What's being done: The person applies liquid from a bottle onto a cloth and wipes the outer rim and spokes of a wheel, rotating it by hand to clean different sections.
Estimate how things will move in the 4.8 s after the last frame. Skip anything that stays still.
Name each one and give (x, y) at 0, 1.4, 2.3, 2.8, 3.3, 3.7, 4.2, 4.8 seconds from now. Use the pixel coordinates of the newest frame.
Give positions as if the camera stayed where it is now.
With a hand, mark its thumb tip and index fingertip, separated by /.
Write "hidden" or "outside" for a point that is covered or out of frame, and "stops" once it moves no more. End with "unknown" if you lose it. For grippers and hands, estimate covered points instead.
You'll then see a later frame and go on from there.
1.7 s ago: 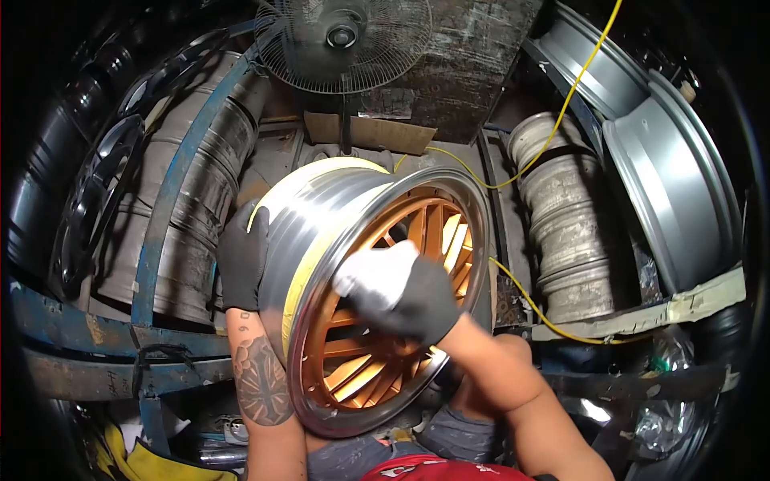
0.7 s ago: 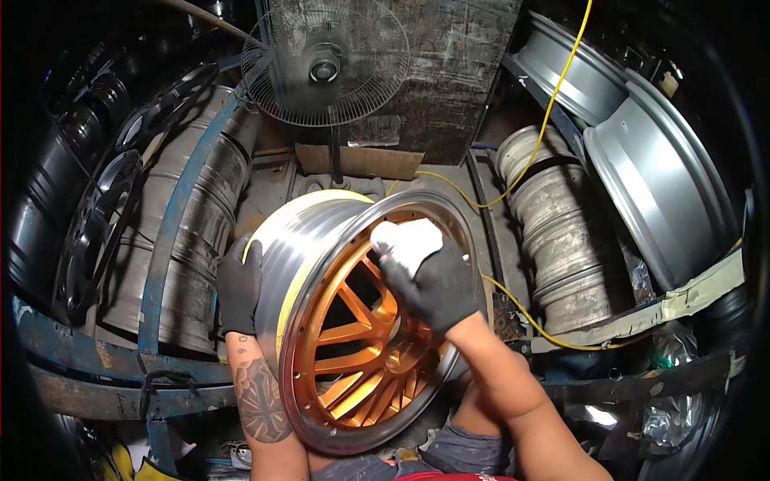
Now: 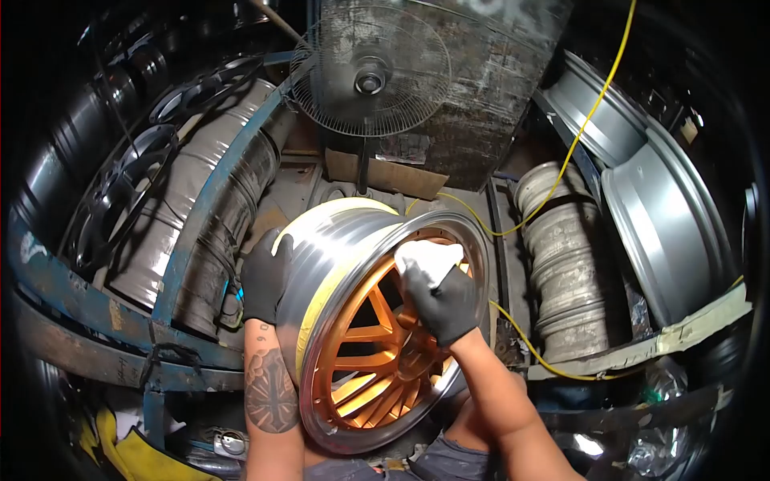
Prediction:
white cloth: (428, 259) (404, 281) (433, 265) (448, 246) (416, 258) (359, 316) (412, 266) (399, 306)
left hand: (286, 236)/(277, 231) (288, 236)/(279, 230) (296, 234)/(287, 229) (295, 235)/(296, 231) (294, 241)/(297, 237) (292, 236)/(291, 230) (291, 233)/(287, 227) (298, 230)/(295, 223)
right hand: (417, 262)/(420, 256) (390, 292)/(395, 289) (419, 275)/(421, 278) (423, 274)/(433, 284) (402, 290)/(408, 296) (379, 325)/(385, 324) (378, 305)/(369, 290) (390, 310)/(386, 289)

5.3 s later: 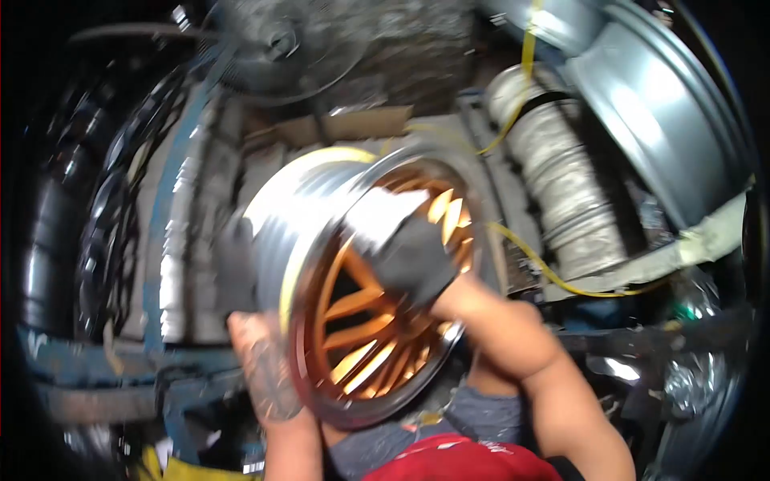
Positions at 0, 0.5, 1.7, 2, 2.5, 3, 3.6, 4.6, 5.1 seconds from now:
orange-spoked wheel with polished rim: (367, 283) (379, 273) (360, 288) (365, 309) (350, 335) (346, 321) (342, 309) (289, 307) (283, 318)
white cloth: (383, 214) (396, 210) (405, 201) (400, 227) (372, 297) (333, 299) (392, 192) (335, 209) (436, 196)
left hand: (247, 221)/(248, 212) (242, 220)/(245, 213) (243, 221)/(239, 213) (289, 282)/(295, 223) (341, 324)/(326, 265) (317, 306)/(300, 273) (259, 283)/(256, 210) (245, 270)/(244, 217) (235, 273)/(217, 225)
right hand: (353, 263)/(347, 242) (358, 262)/(360, 236) (385, 199)/(392, 219) (392, 206)/(380, 209) (394, 280)/(351, 283) (343, 277)/(310, 268) (371, 220)/(370, 192) (325, 246)/(306, 235) (420, 190)/(412, 186)

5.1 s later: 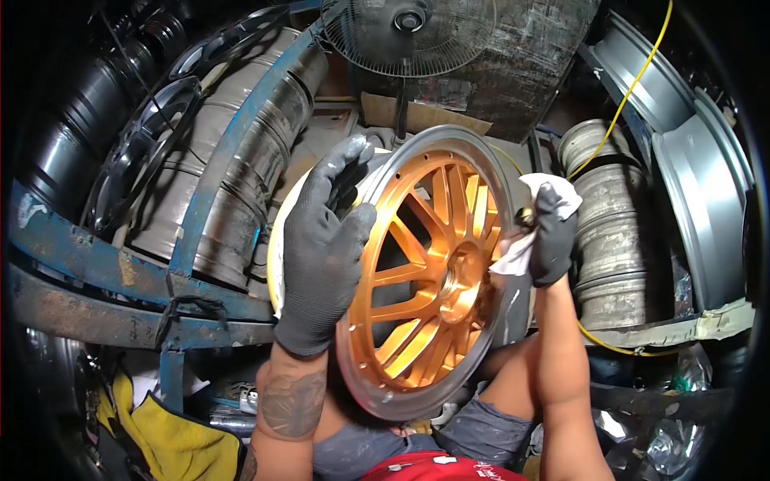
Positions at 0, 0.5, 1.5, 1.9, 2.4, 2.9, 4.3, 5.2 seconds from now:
orange-spoked wheel with polished rim: (403, 271) (448, 308) (444, 381) (438, 384) (435, 383) (457, 386) (468, 372) (442, 369)
white cloth: (541, 210) (560, 239) (589, 274) (578, 289) (549, 287) (545, 287) (549, 337) (549, 376)
left hand: (368, 204)/(359, 147) (403, 301)/(344, 226) (511, 480)/(523, 472) outside outside outside/(471, 468) (436, 451)/(404, 389) (361, 378)/(317, 288)
right hand: (531, 200)/(522, 193) (542, 245)/(541, 233) (574, 283)/(572, 268) (567, 286)/(562, 282) (542, 284)/(536, 286) (536, 292)/(530, 289) (533, 350)/(533, 336) (528, 388)/(528, 377)

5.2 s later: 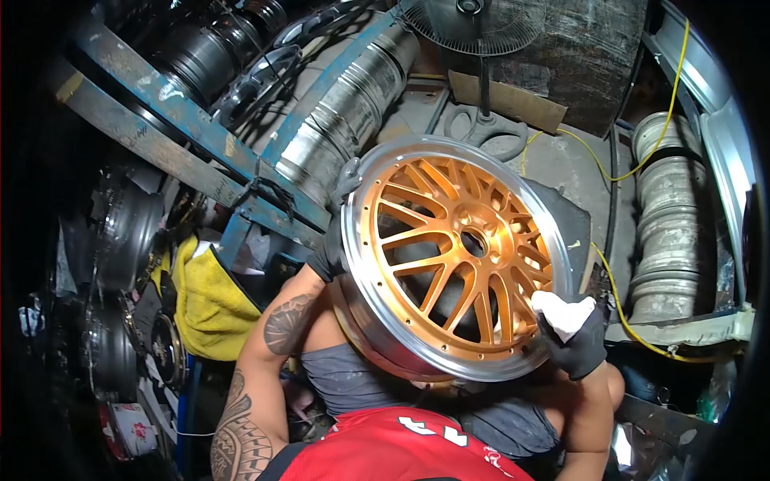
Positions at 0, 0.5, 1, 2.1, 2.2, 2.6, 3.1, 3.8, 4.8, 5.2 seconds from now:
orange-spoked wheel with polished rim: (451, 259) (450, 245) (479, 196) (479, 179) (473, 176) (445, 168) (403, 165) (454, 169) (483, 198) (471, 186)
white cloth: (562, 313) (540, 305) (478, 247) (521, 106) (520, 108) (512, 133) (484, 135) (511, 151) (493, 166) (510, 131)
left hand: (380, 248)/(366, 174) (373, 198)/(367, 155) (397, 116)/(417, 122) (445, 107)/(478, 88) (445, 113)/(472, 92) (440, 127)/(469, 100) (420, 135)/(444, 102) (401, 107)/(398, 112) (418, 101)/(416, 113) (409, 102)/(406, 110)
right hand: (539, 321)/(539, 304) (520, 319)/(516, 299) (461, 256)/(454, 244) (498, 116)/(498, 101) (493, 116)/(496, 108) (474, 144)/(483, 140) (451, 161)/(458, 149) (479, 154)/(480, 143) (467, 189)/(466, 159) (465, 171)/(466, 147)

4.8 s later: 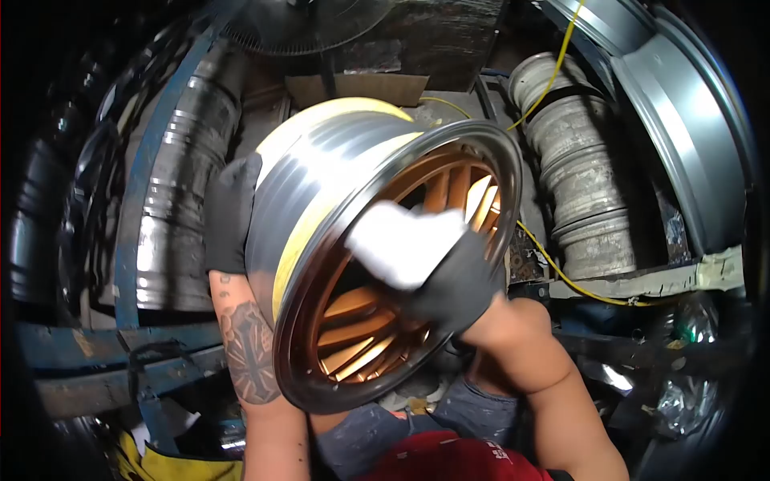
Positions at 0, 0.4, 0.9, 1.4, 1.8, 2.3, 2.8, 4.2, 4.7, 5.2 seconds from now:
orange-spoked wheel with polished rim: (385, 250) (366, 243) (369, 254) (367, 249) (365, 250) (363, 247) (369, 247) (357, 245) (360, 249) (367, 248)
white cloth: (404, 243) (418, 189) (364, 243) (362, 205) (316, 263) (368, 154) (336, 235) (334, 259) (413, 153) (410, 177)
left hand: (259, 157)/(262, 170) (248, 160)/(249, 167) (239, 167)/(244, 175) (240, 172)/(248, 180) (245, 180)/(254, 187) (258, 182)/(265, 187) (248, 181)/(257, 186) (232, 175)/(235, 188) (230, 177)/(233, 180) (231, 183)/(233, 186)
right hand: (379, 288)/(363, 251) (364, 258)/(353, 224) (350, 272)/(324, 246) (349, 244)/(337, 218) (339, 266)/(345, 256) (356, 226)/(357, 223) (338, 247)/(329, 214) (321, 235)/(316, 216) (365, 197)/(366, 187) (373, 204)/(373, 196)

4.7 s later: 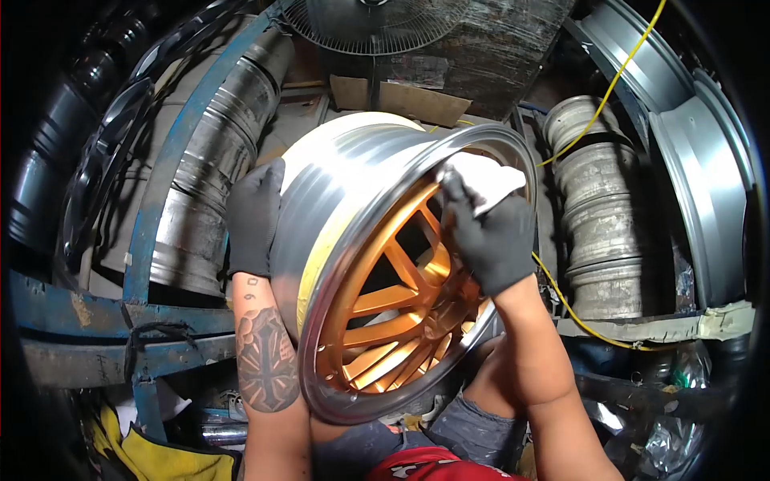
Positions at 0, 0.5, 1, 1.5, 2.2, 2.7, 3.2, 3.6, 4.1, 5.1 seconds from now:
orange-spoked wheel with polished rim: (401, 262) (407, 262) (406, 258) (390, 251) (402, 250) (400, 261) (408, 258) (404, 261) (404, 259) (400, 249)
white cloth: (484, 179) (480, 202) (466, 236) (476, 202) (411, 253) (457, 194) (413, 281) (479, 181) (386, 274) (395, 264)
left hand: (281, 163)/(279, 166) (279, 169)/(278, 172) (280, 165)/(278, 169) (284, 162)/(283, 166) (283, 160)/(279, 162) (274, 172)/(274, 174) (283, 162)/(281, 179) (294, 168)/(295, 180) (276, 163)/(275, 163) (277, 164)/(275, 167)
right hand: (430, 213)/(432, 203) (441, 222)/(440, 214) (433, 227)/(431, 206) (426, 235)/(416, 214) (403, 262)/(396, 224) (424, 240)/(423, 210) (428, 250)/(420, 222) (420, 265)/(416, 225) (382, 269)/(373, 234) (385, 249)/(375, 227)

